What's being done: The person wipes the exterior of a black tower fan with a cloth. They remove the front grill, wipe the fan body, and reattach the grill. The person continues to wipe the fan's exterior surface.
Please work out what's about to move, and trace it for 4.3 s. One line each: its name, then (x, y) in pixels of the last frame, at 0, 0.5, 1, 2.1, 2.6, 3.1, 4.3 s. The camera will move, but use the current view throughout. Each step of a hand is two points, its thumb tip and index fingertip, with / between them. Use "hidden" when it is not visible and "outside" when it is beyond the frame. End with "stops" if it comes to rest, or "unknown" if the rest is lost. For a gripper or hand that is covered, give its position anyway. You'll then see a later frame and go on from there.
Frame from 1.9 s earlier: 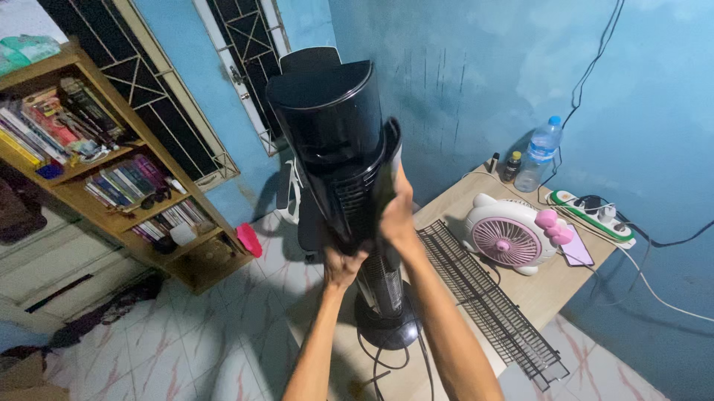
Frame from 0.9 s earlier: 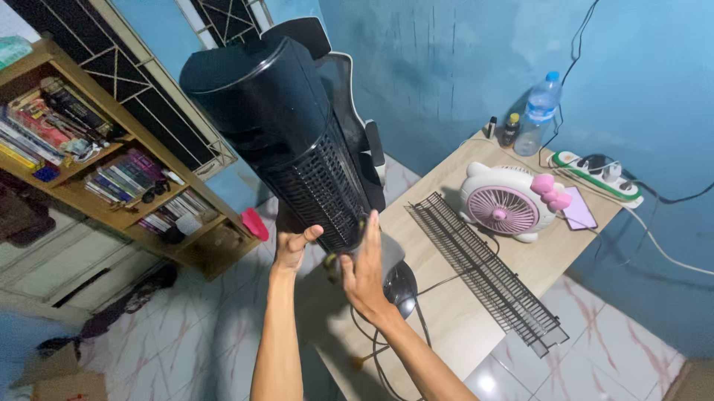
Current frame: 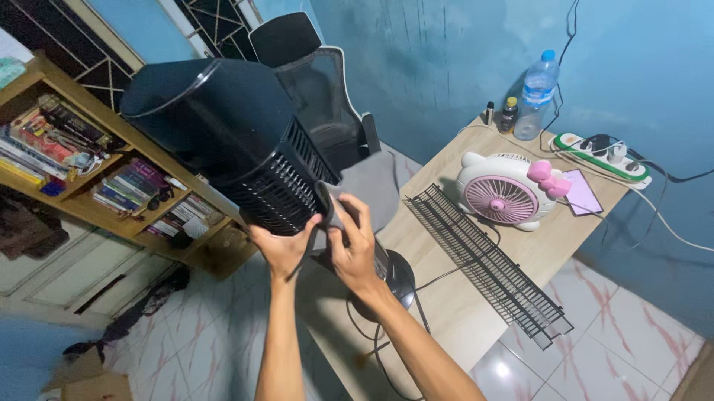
gray and yellow cloth: (363, 195) (336, 210) (340, 190) (287, 192) (272, 206) (321, 241) (387, 267)
left hand: (317, 215)/(265, 197) (303, 221)/(283, 202) (303, 222)/(277, 198) (313, 225)/(265, 197) (310, 229)/(253, 203) (308, 232)/(271, 195) (321, 232)/(267, 208)
right hand: (335, 227)/(335, 203) (338, 226)/(325, 201) (352, 205)/(326, 191) (296, 210)/(274, 188) (283, 227)/(250, 203) (327, 237)/(320, 213) (358, 265)/(373, 249)

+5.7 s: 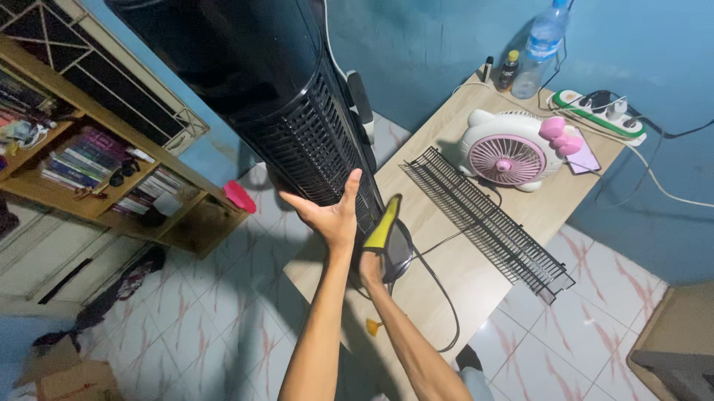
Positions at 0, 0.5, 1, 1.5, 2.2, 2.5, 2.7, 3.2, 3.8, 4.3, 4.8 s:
black tower fan: (307, 145) (306, 146) (316, 139) (316, 138) (310, 144) (288, 133) (293, 145) (287, 144) (285, 139) (297, 144) (297, 144)
gray and yellow cloth: (385, 232) (374, 224) (341, 196) (368, 146) (363, 126) (333, 139) (356, 176) (379, 225) (376, 212) (366, 234) (395, 214)
left hand: (356, 171)/(275, 172) (283, 201)/(271, 167) (287, 202)/(281, 179) (291, 199)/(277, 180) (345, 200)/(297, 171) (327, 202)/(279, 166) (328, 206)/(281, 165) (342, 192)/(310, 172) (338, 191)/(293, 164) (375, 249)/(388, 273) (278, 207)/(260, 199)
right hand: (371, 229)/(386, 218) (359, 243)/(381, 208) (318, 205)/(352, 162) (352, 171)/(359, 166) (359, 134)/(346, 136) (308, 160)/(326, 113) (339, 194)/(347, 176) (371, 232)/(372, 225) (369, 221)/(369, 207) (393, 236)/(381, 257) (434, 211)/(416, 193)

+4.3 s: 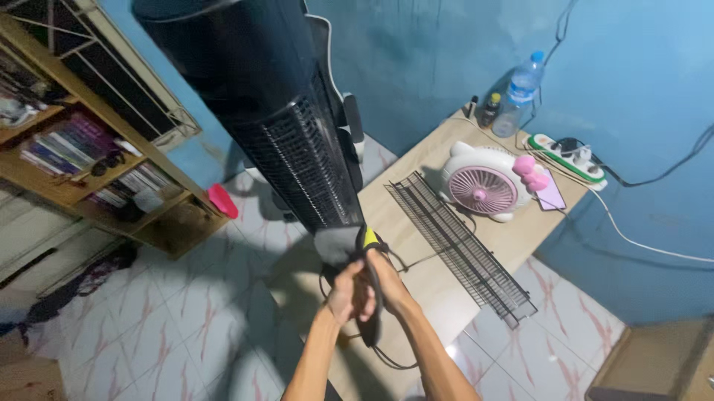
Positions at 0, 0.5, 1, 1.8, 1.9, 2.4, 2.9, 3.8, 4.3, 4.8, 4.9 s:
gray and yellow cloth: (351, 247) (380, 230) (333, 183) (331, 164) (331, 164) (324, 163) (315, 157) (347, 141) (344, 136) (341, 137) (347, 130)
left hand: (358, 262)/(369, 286) (270, 214)/(254, 205) (293, 191)/(263, 166) (299, 191)/(266, 167) (299, 192)/(270, 168) (298, 197)/(261, 168) (306, 190)/(275, 172) (299, 196)/(264, 164) stops
right hand: (376, 251)/(363, 271) (416, 230)/(401, 212) (300, 198)/(332, 157) (316, 174)/(328, 139) (315, 162)/(332, 120) (323, 154)/(328, 115) (305, 163)/(333, 111) (339, 148)/(331, 122) (343, 151)/(326, 122) (350, 150)/(325, 123) (349, 141)/(330, 110)

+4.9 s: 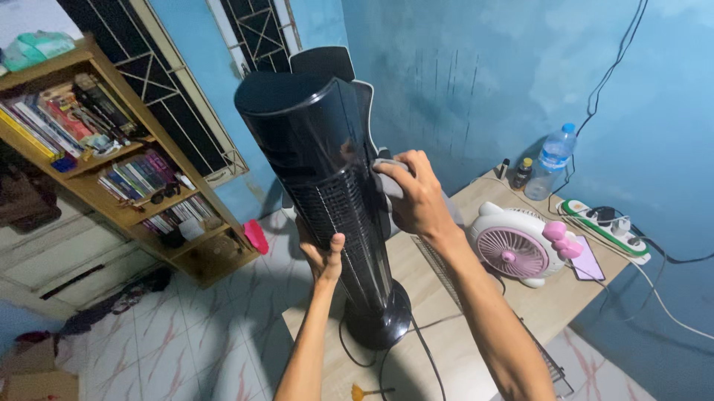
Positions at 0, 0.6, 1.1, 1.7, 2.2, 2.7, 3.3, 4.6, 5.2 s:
black tower fan: (335, 206) (333, 209) (337, 203) (334, 203) (318, 189) (318, 189) (313, 189) (324, 200) (339, 220)
gray and yellow cloth: (389, 183) (389, 195) (375, 243) (392, 288) (388, 309) (411, 339) (389, 298) (349, 233) (415, 149)
left hand: (342, 237)/(312, 206) (339, 238)/(311, 206) (345, 232)/(312, 206) (347, 233)/(314, 206) (373, 339)/(369, 323) (343, 328)/(343, 326) (383, 284)/(348, 273) (362, 276)/(336, 240) (387, 263)/(345, 247)
right hand: (390, 192)/(377, 165) (392, 207)/(375, 180) (377, 259)/(364, 217) (386, 300)/(388, 264) (412, 297)/(392, 293) (447, 330)/(432, 330) (382, 312)/(385, 300) (322, 258)/(373, 209) (393, 162)/(385, 161)

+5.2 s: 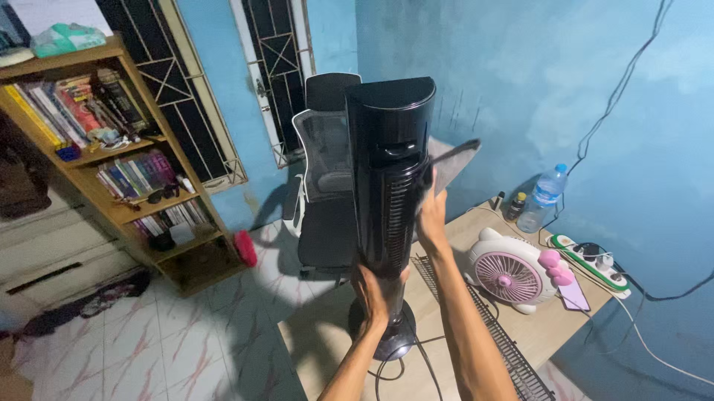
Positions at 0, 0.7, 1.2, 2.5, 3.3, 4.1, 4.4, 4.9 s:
black tower fan: (387, 217) (380, 205) (384, 197) (380, 188) (376, 188) (358, 199) (338, 204) (343, 195)
gray and yellow cloth: (446, 165) (397, 218) (395, 275) (398, 309) (395, 313) (398, 297) (391, 313) (377, 285)
left hand: (409, 268)/(369, 251) (401, 279)/(364, 258) (362, 269)/(353, 251) (402, 270)/(354, 259) (388, 281)/(370, 266) (376, 291)/(357, 262) (345, 289)/(344, 264) (356, 287)/(347, 263)
right hand: (427, 174)/(415, 174) (379, 222)/(411, 174) (398, 278)/(391, 282) (400, 312)/(393, 322) (392, 312)/(393, 311) (396, 306)/(394, 305) (390, 316)/(400, 307) (390, 289)/(387, 275)

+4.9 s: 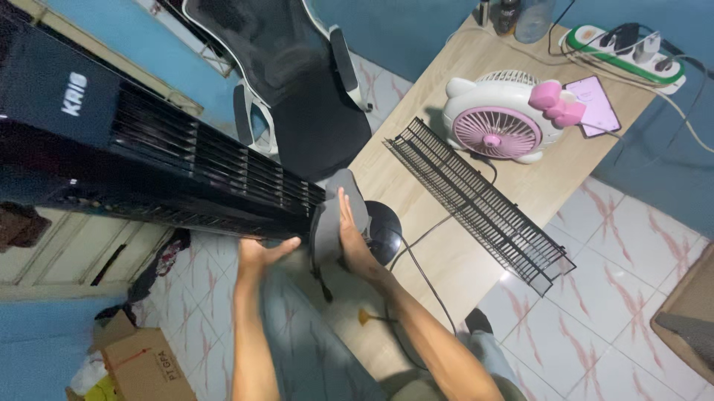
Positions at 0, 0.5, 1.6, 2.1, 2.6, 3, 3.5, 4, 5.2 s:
black tower fan: (178, 173) (201, 154) (212, 144) (204, 146) (221, 141) (228, 166) (222, 147) (242, 155) (190, 166)
gray and yellow cloth: (334, 221) (365, 232) (267, 163) (186, 147) (200, 165) (36, 135) (252, 213) (371, 222) (355, 220)
left hand: (299, 242)/(283, 214) (304, 203)/(223, 203) (280, 214)/(245, 184) (279, 216)/(249, 183) (296, 218)/(272, 189) (300, 225)/(241, 187) (264, 230)/(229, 187) (261, 220)/(255, 190) (289, 223)/(253, 196)
right hand: (347, 223)/(345, 200) (361, 231)/(366, 212) (274, 199)/(249, 168) (202, 189)/(165, 155) (189, 209)/(165, 161) (33, 168)/outside (228, 219)/(250, 130) (365, 226)/(377, 215) (350, 208)/(349, 203)

